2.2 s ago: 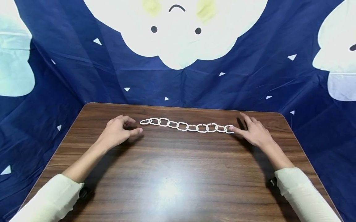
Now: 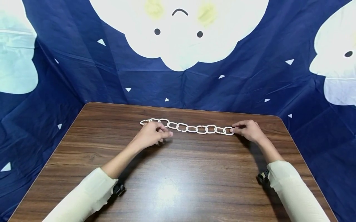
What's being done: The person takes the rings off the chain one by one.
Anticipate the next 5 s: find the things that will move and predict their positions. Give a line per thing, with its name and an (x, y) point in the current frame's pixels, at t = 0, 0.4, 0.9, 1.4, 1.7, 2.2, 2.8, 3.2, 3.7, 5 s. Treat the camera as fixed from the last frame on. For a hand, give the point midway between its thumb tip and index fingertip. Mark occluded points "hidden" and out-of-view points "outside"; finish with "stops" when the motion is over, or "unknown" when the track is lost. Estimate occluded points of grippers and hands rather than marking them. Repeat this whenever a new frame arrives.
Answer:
left hand: (166, 135) (167, 136) (172, 139) (182, 142) (186, 143) (191, 139) (194, 138) (198, 137) (201, 136) (211, 132)

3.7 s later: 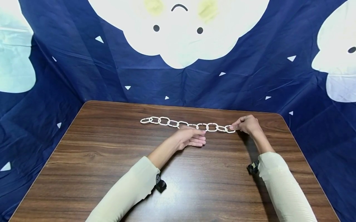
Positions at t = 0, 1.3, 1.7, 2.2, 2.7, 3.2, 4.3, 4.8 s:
left hand: (201, 134) (212, 131) (213, 130) (215, 129) (216, 128) (215, 129) (213, 131) (211, 129)

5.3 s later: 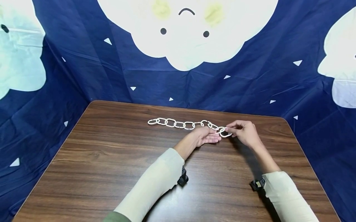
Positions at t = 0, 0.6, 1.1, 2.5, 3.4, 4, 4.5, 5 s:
white plastic oval ring: (226, 132) (224, 135) (225, 139) (240, 130) stops
right hand: (222, 128) (219, 132) (220, 136) (238, 129) stops

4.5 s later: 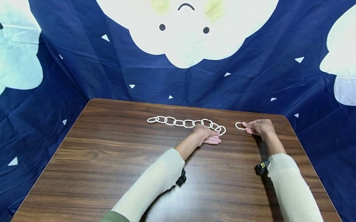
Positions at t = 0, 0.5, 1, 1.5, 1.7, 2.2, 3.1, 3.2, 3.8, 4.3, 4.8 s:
left hand: (215, 133) (215, 134) (215, 133) (213, 128) (212, 126) (211, 121) (211, 119) (212, 120) (212, 122) (212, 125) (210, 126)
right hand: (240, 124) (240, 125) (242, 125) (239, 125) (237, 125) (232, 128) (226, 128) (225, 128) (219, 128) (217, 127) (221, 126)

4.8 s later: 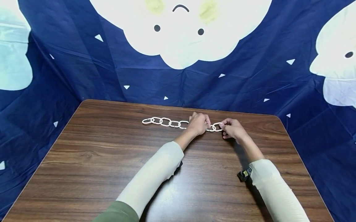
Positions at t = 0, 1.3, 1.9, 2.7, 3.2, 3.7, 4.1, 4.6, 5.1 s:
white plastic oval ring: (218, 127) (219, 123) (216, 122) (214, 121) (217, 119) (224, 119) (233, 120) (244, 122) (248, 124)
right hand: (216, 126) (217, 123) (215, 122) (213, 122) (216, 120) (223, 120) (232, 121) (244, 123) (248, 125)

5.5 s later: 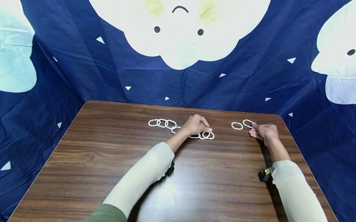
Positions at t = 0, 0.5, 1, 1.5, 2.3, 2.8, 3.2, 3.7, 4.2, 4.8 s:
left hand: (206, 130) (205, 128) (204, 127) (199, 131) (196, 134) (195, 136) (195, 137) (195, 136) (196, 136) (196, 133)
right hand: (248, 125) (248, 125) (248, 125) (248, 125) (242, 127) (229, 129) (217, 132) (208, 134) stops

